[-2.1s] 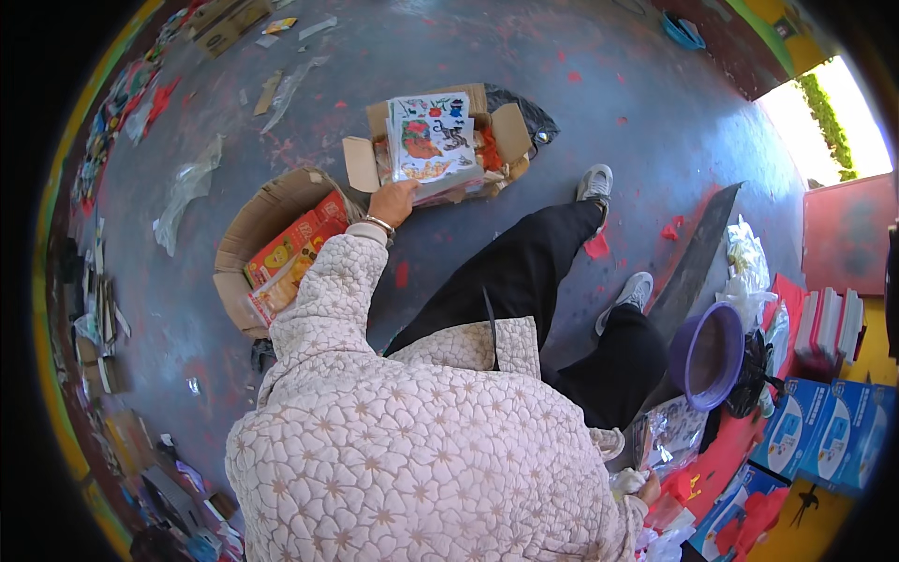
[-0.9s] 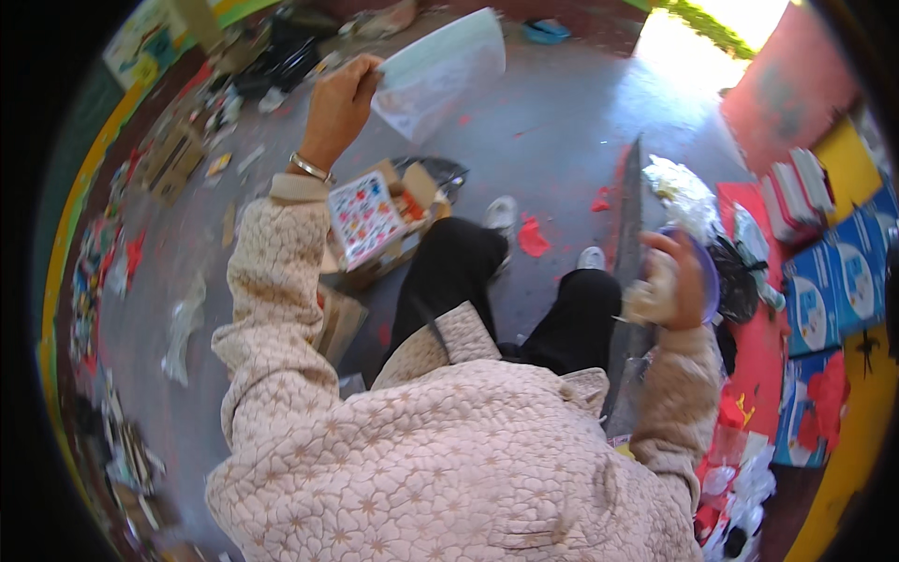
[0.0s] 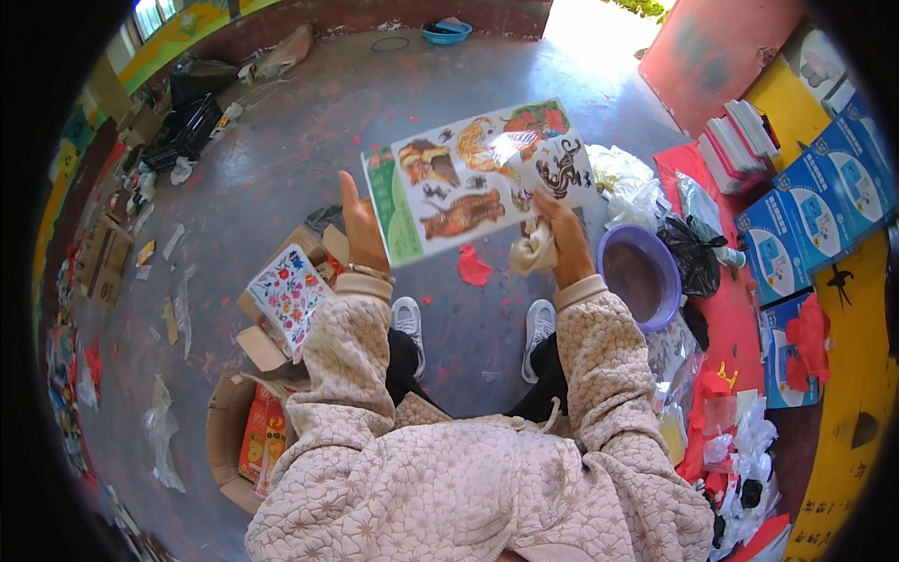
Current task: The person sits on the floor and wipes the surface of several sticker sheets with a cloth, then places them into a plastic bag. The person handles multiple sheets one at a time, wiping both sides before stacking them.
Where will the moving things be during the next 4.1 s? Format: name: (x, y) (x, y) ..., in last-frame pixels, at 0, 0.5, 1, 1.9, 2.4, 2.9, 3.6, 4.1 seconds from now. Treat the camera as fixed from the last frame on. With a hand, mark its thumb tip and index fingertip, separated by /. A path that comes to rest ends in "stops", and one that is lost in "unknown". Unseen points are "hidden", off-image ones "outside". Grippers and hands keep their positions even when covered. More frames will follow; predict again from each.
animal sticker sheet with green header: (478, 178) (472, 196) (466, 257) (454, 241) (446, 237) (482, 260) (470, 278) (475, 249)
off-white wiping cloth: (534, 249) (549, 237) (548, 259) (420, 263) (566, 207) (558, 199) (574, 190) (543, 231)
left hand: (359, 171)/(403, 156) (377, 209)/(398, 189) (396, 220)/(447, 218) (397, 207)/(436, 205) (381, 197)/(425, 189) (433, 221)/(465, 222) (429, 263)/(449, 240) (429, 264)/(443, 246)
right hand: (536, 192)/(527, 186) (545, 188)/(538, 183) (519, 220)/(508, 215) (419, 264)/(412, 250) (580, 196)/(581, 186) (576, 188)/(574, 184) (593, 179)/(587, 178) (537, 192)/(531, 197)

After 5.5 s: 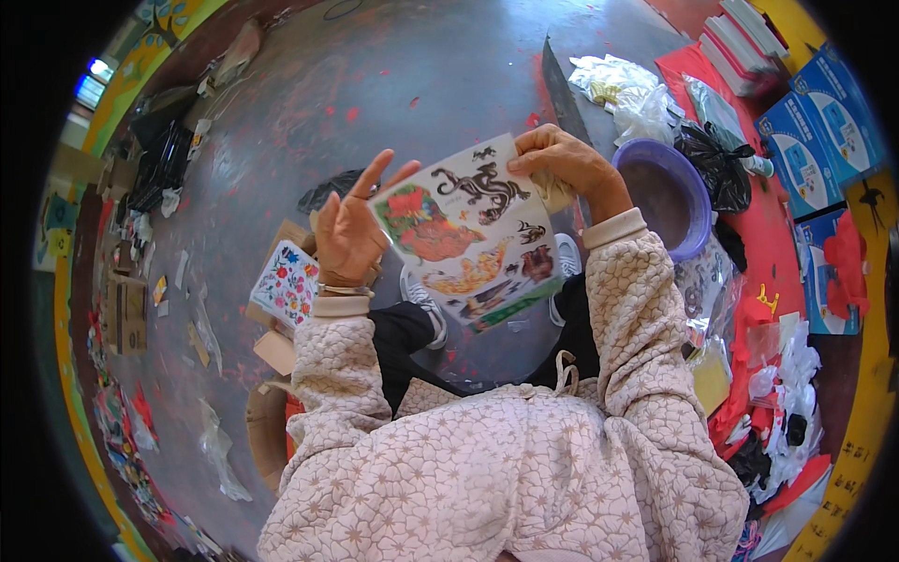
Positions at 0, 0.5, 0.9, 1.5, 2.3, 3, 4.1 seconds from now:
animal sticker sheet with green header: (471, 236) (479, 248) (453, 246) (446, 225) (385, 175) (445, 218) (428, 201)
off-white wiping cloth: (553, 191) (521, 219) (432, 180) (443, 178) (474, 239) (540, 226) (453, 254)
left hand: (342, 192)/(395, 157) (446, 265)/(454, 253) (415, 220)/(433, 189) (399, 222)/(419, 189) (330, 214)/(357, 170) (340, 189)/(409, 165) (385, 187)/(419, 176)
right hand: (511, 168)/(502, 169) (474, 209)/(466, 204) (428, 181)/(425, 163) (441, 163)/(443, 159) (481, 158)/(449, 178) (501, 183)/(489, 187) (469, 224)/(464, 222)

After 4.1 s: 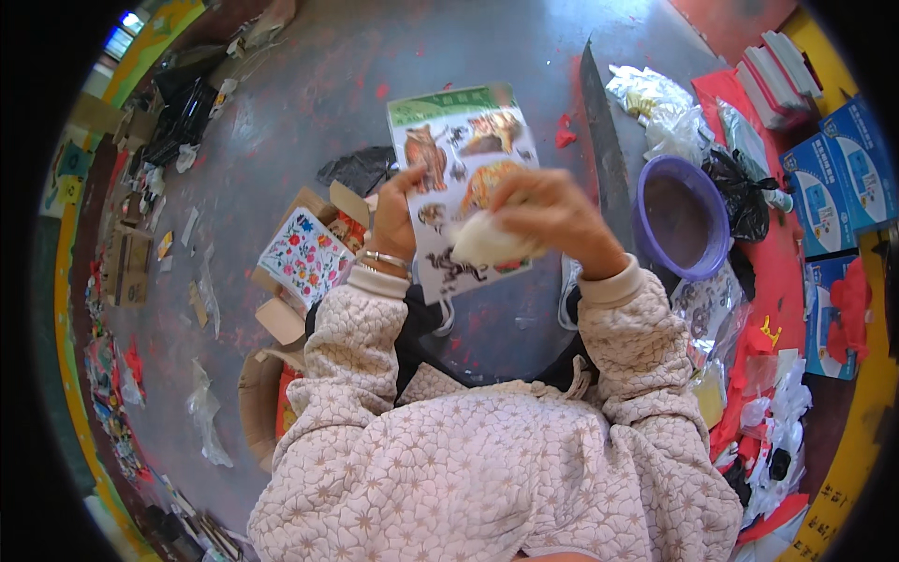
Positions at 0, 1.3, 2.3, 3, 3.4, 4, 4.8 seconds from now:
animal sticker sheet with green header: (466, 183) (522, 234) (481, 217) (495, 215) (539, 184) (477, 189) (461, 185)
off-white wiping cloth: (489, 239) hidden hidden hidden hidden (441, 241) (558, 146)
left hand: (426, 162)/(461, 156) (418, 199)/(464, 177) (411, 179)/(447, 151) (447, 187)/(470, 150) (423, 156)/(440, 153) (429, 169)/(464, 165) (393, 159)/(445, 155)
right hand: (510, 212)/(504, 209) (560, 129)/(549, 136) (538, 151)/(537, 143) (528, 150)/(520, 145) (582, 115)/(587, 110) (434, 271)/(443, 248) (564, 119)/(565, 113)

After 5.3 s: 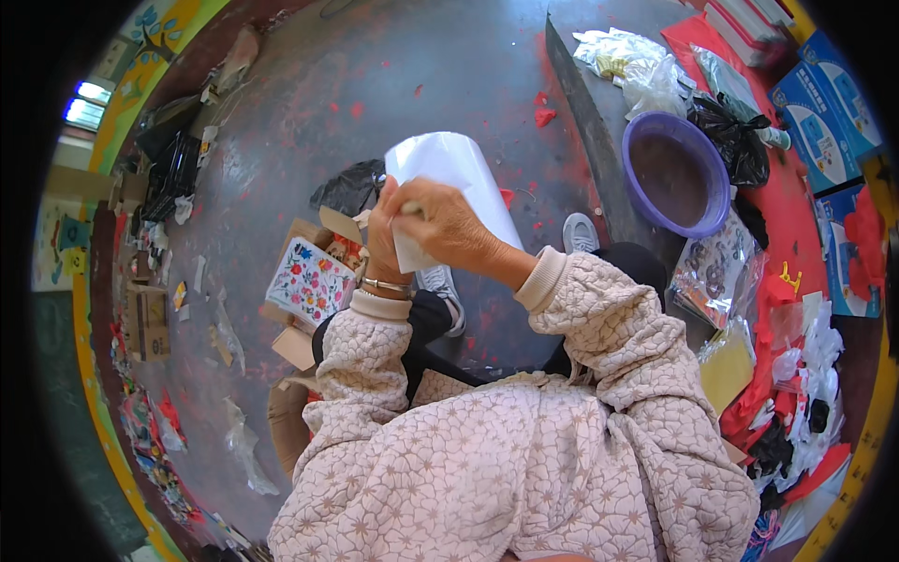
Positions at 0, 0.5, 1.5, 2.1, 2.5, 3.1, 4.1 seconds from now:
animal sticker sheet with green header: (449, 183) (370, 171) (415, 137) (423, 177) (465, 156) (417, 167) (523, 161)
off-white wiping cloth: (393, 214) (561, 228) (537, 188) (571, 140) (410, 207) (555, 105) hidden
left hand: (381, 178)/(429, 168) (297, 189)/(333, 162) (253, 217)/(305, 156) (372, 201)/(392, 176) (375, 196)/(410, 169) (343, 191)/(381, 164) (414, 154)/(490, 150)
right hand: (411, 215)/(403, 212) (513, 192)/(521, 173) (517, 138)/(514, 138) (564, 97)/(560, 98) (428, 199)/(419, 187) (574, 102)/(573, 90) (643, 172)/(678, 114)

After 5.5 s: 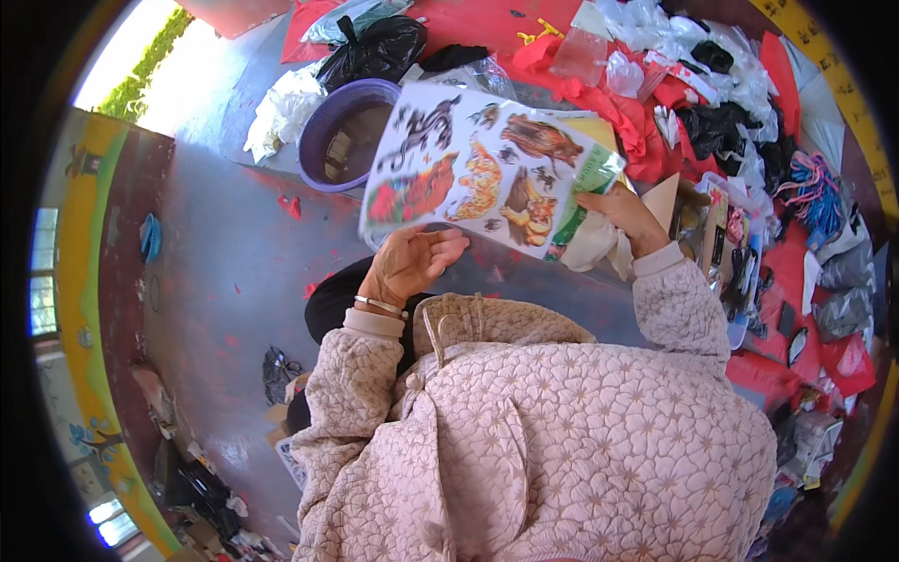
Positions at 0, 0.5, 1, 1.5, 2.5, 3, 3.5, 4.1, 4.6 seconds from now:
animal sticker sheet with green header: (489, 171) (532, 220) (541, 205) (534, 182) (467, 119) (461, 113) (461, 126) (465, 118) (465, 118)
off-white wiping cloth: (596, 244) (633, 288) (612, 272) (561, 260) (482, 185) (474, 178) (486, 201) (500, 202) (474, 207)
left hand: (418, 215)/(454, 228) (441, 200)/(446, 201) (428, 213)/(434, 213) (430, 218)/(439, 221) (447, 228)/(455, 231) (455, 233)/(462, 236) (455, 236)/(460, 238) stops
right hand: (577, 196)/(567, 179) (616, 248)/(604, 237) (605, 239)/(595, 235) (571, 229)/(562, 223) (495, 159)/(486, 162) (473, 153)/(473, 150) (487, 165)/(485, 173) (487, 168)/(497, 176) (460, 186)/(445, 181)

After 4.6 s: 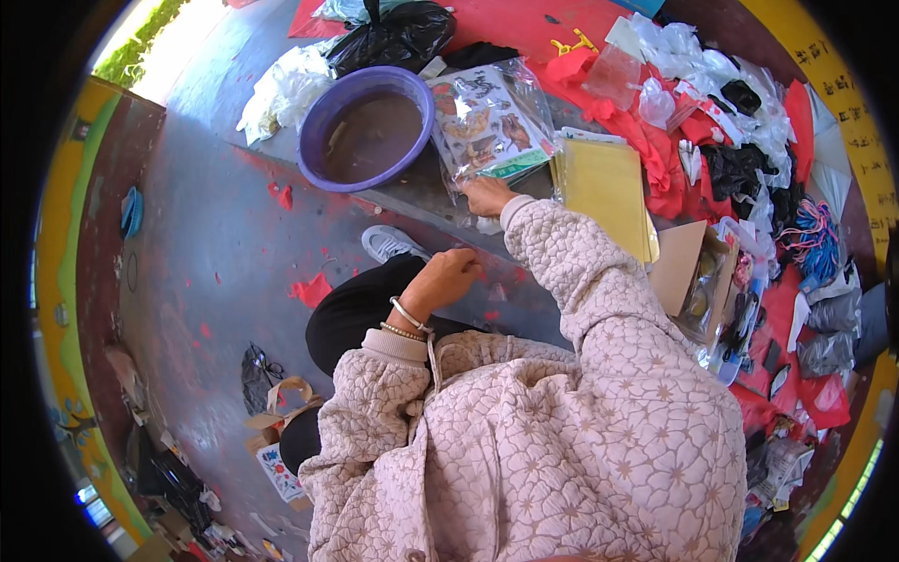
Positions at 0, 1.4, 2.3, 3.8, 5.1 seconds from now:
off-white wiping cloth: (487, 223) hidden (541, 155) (543, 154) (528, 153)
flower sticker sheet: (279, 472) (279, 472) (299, 466) (309, 460) (313, 501)
left hand: (475, 268)/(477, 265) (467, 230)/(470, 239) (334, 459)/(326, 460) (355, 458)/(342, 464) (312, 524)/(319, 534)
right hand: (475, 199)/(458, 191) (556, 170)/(562, 179) (531, 129)/(523, 140) (533, 132)/(527, 140) (520, 133)/(511, 143)

